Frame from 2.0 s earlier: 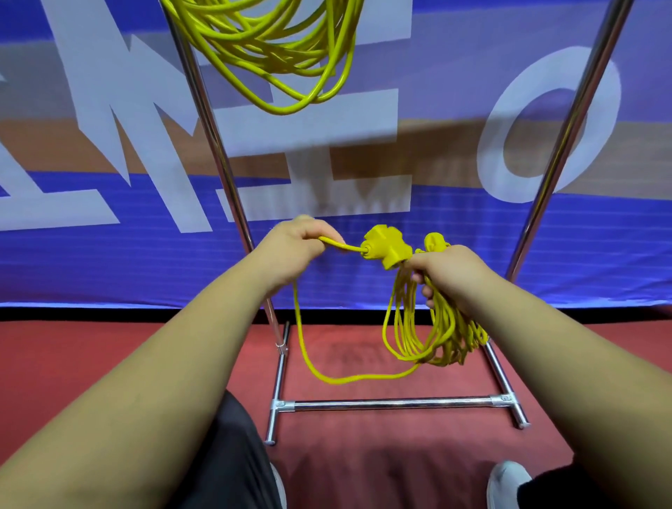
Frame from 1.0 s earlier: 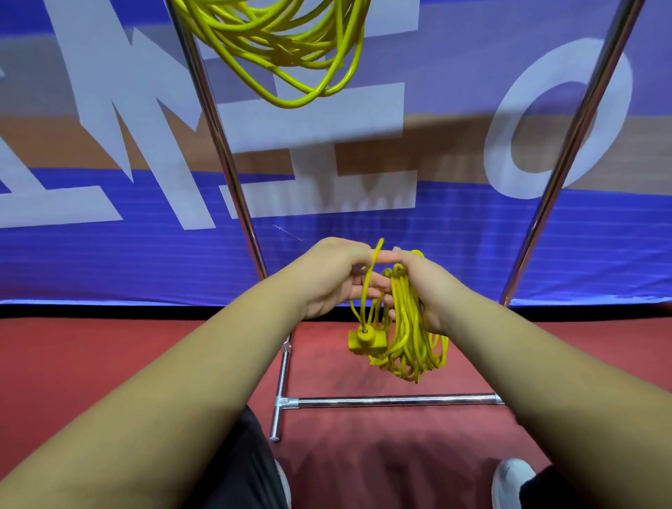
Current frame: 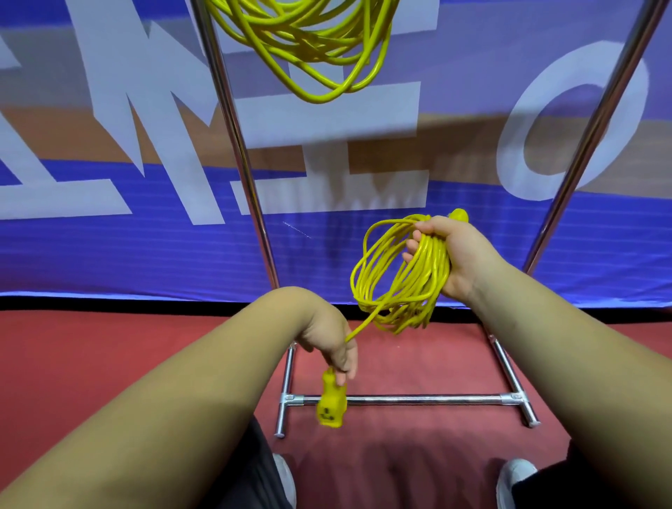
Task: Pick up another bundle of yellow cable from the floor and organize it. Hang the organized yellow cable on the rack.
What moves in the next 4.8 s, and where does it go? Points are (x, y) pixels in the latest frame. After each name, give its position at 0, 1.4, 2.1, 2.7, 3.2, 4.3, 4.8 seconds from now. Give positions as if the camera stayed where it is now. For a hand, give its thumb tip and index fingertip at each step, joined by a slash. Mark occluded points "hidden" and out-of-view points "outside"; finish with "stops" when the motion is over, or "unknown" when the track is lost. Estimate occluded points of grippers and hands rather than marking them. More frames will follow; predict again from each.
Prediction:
coiled yellow extension cord: (405, 278) (424, 288) (412, 284) (422, 291) (440, 285) (495, 205) outside
left hand: (341, 374)/(346, 382) (349, 241)/(349, 214) (382, 254)/(349, 217) (397, 279)/(397, 244) (398, 261)/(416, 247) (500, 154)/(469, 160) outside
right hand: (414, 228)/(412, 232) (420, 237)/(423, 243) (409, 239)/(422, 246) (415, 252)/(430, 257) (426, 235)/(437, 248) (535, 155)/(544, 151) outside

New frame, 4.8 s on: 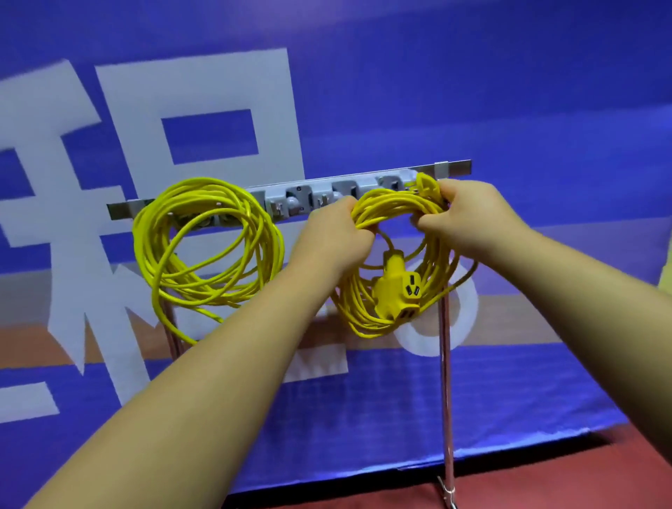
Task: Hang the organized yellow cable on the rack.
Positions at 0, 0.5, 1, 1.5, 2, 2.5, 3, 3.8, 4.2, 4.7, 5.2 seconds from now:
coiled yellow extension cord: (397, 262) (409, 212) (405, 228) (400, 224) (404, 223) (401, 224) (400, 222) (402, 221) (398, 221) (400, 212) (396, 223)
left hand: (359, 231)/(357, 227) (412, 163)/(382, 148) (391, 182)/(372, 146) (379, 179)/(384, 152) (367, 187)/(380, 151) (378, 193)/(382, 148) (368, 183)/(367, 169) (373, 184)/(361, 164) (376, 197)/(378, 179) (374, 178)/(374, 157) (369, 188)/(374, 169)
right hand: (420, 221)/(425, 217) (425, 170)/(443, 164) (428, 191)/(442, 193) (416, 196)/(435, 193) (414, 191)/(426, 181) (418, 199)/(432, 193) (416, 192)/(437, 170) (422, 180)/(435, 167) (424, 189)/(422, 170) (426, 181)/(425, 154) (424, 203)/(427, 190)

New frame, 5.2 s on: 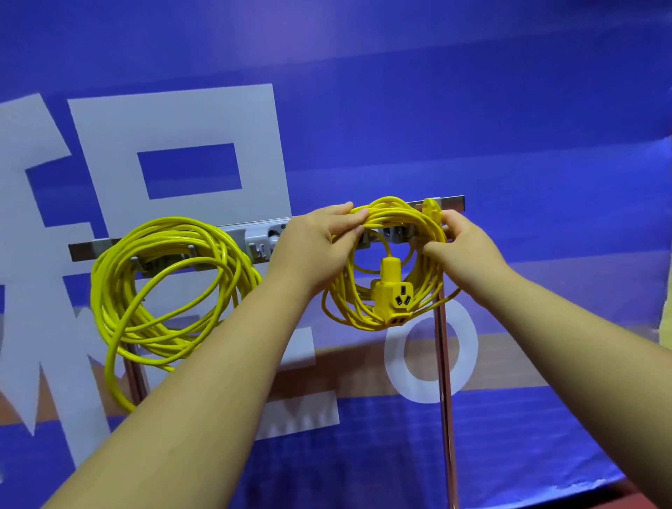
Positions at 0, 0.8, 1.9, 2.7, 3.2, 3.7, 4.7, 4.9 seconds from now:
coiled yellow extension cord: (388, 264) (388, 272) (393, 275) (408, 260) (398, 268) (399, 270) (392, 266) (390, 267)
left hand: (358, 228)/(363, 208) (365, 234)/(357, 216) (387, 231)/(398, 221) (378, 210)/(387, 197) (375, 223)/(392, 213) (389, 222)/(391, 213) (352, 201)/(354, 198) (348, 214)/(359, 206)
right hand: (418, 242)/(421, 228) (420, 232)/(416, 233) (406, 246)/(399, 200) (418, 207)/(409, 180) (415, 226)/(426, 217) (421, 217)/(429, 223) (412, 193)/(416, 202) (420, 199)/(413, 201)

